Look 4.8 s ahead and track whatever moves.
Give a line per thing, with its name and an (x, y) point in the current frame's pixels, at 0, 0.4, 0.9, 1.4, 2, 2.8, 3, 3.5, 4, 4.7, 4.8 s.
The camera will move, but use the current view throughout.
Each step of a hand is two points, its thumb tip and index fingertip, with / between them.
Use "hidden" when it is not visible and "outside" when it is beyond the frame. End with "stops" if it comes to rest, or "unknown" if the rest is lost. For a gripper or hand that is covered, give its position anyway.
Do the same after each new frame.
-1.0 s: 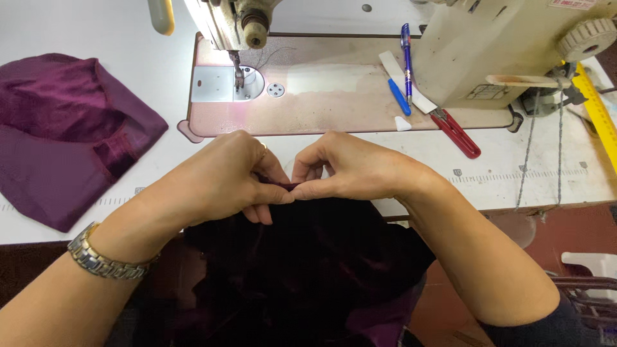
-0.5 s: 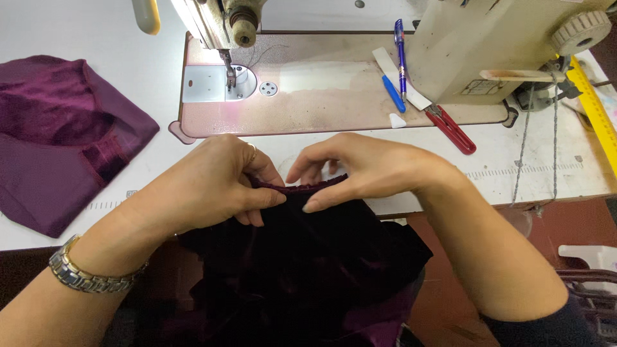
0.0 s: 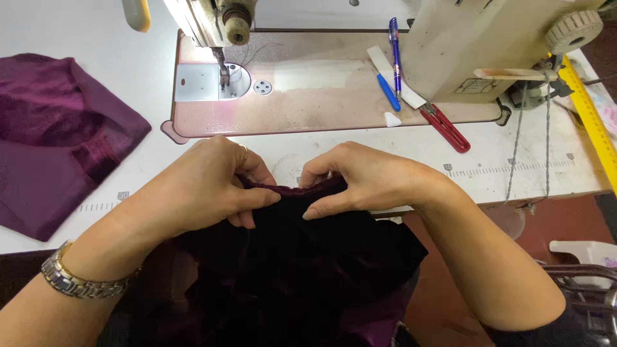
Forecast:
left hand: (279, 199)/(274, 204) (281, 200)/(277, 202) (281, 194)/(277, 201) (282, 188)/(289, 187) (308, 206)/(297, 200) (318, 199)/(309, 206) (317, 198)/(312, 199) (312, 198)/(311, 195) (334, 207)/(334, 196) (333, 208)/(336, 197) (343, 218)/(338, 199)
right hand: (304, 218)/(309, 206) (314, 207)/(319, 205) (317, 202)/(318, 205) (317, 201)/(317, 203) (319, 201)/(318, 204) (334, 201)/(333, 200) (338, 201)/(338, 197) (342, 194)/(343, 196) (340, 201)/(337, 191) (352, 199)/(352, 196) (355, 199)/(354, 198)

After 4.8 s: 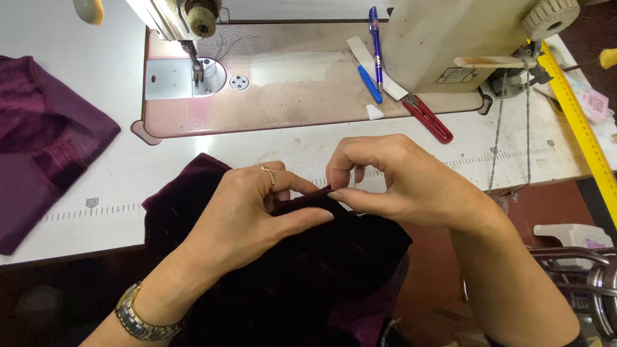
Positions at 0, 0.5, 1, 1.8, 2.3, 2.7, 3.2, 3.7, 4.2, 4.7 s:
dark purple velvet garment: (280, 270) (282, 268) (283, 269) (283, 267) (281, 254) (273, 257) (259, 230) (253, 245) (285, 236) (177, 254)
left hand: (326, 214)/(321, 195) (314, 200)/(313, 193) (312, 201)/(316, 194) (316, 201)/(315, 194) (120, 206)/(120, 177) (144, 216)/(152, 204) (178, 141)/(183, 127) (220, 179)/(226, 173) (219, 215)/(192, 174) (45, 173)/(14, 153)
right hand: (337, 194)/(336, 194) (331, 208)/(332, 192) (328, 209)/(333, 193) (325, 200)/(330, 196) (366, 166)/(369, 167) (367, 166)/(367, 162) (347, 163)/(328, 156) (296, 166)/(286, 194) (339, 131)/(312, 131) (372, 272)/(313, 182)

